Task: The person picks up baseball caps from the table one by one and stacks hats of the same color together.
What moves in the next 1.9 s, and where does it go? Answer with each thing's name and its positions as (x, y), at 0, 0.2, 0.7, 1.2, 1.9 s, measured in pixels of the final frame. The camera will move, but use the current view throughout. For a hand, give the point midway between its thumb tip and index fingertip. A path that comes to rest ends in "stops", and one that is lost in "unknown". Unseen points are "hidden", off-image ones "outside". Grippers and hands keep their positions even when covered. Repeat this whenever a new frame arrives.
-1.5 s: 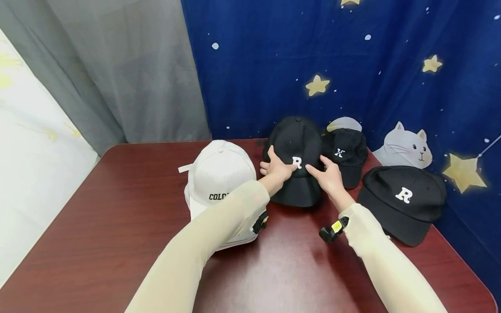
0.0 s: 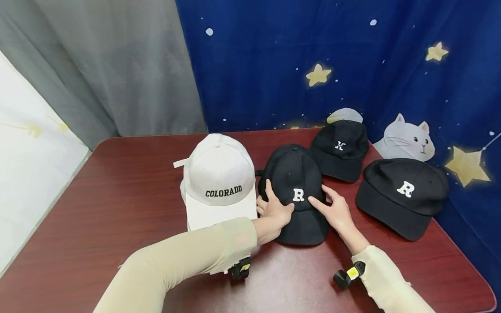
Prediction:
left hand: (275, 192) (274, 191) (277, 171) (290, 138) unknown
right hand: (313, 191) (313, 191) (321, 183) (342, 155) unknown

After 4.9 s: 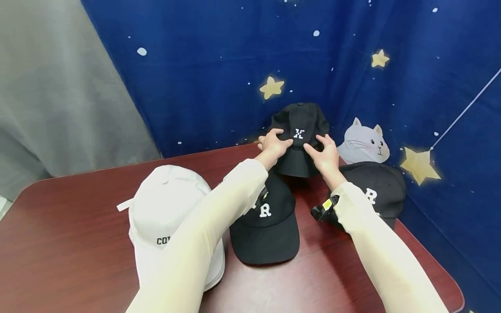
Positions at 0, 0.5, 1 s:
black cap with white K: (299, 138) (289, 133) hidden
left hand: (283, 134) (273, 129) unknown

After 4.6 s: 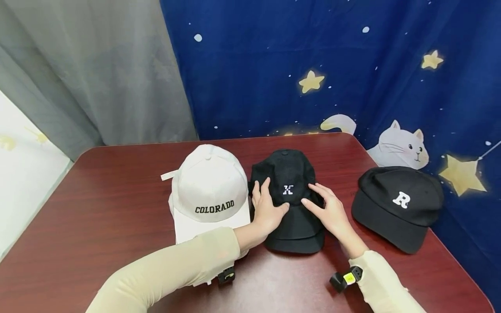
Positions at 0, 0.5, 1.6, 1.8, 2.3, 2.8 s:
left hand: (274, 190) (294, 151) (363, 178) (364, 190) (371, 198) unknown
right hand: (303, 193) (328, 181) (432, 194) (429, 203) (416, 207) unknown

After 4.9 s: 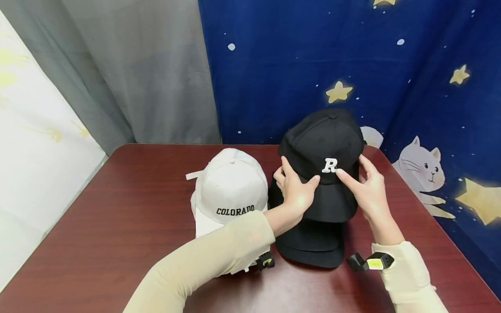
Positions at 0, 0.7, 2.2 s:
black cap with white R: (326, 163) (312, 189) hidden
left hand: (295, 165) (284, 191) unknown
right hand: (345, 160) (331, 187) unknown

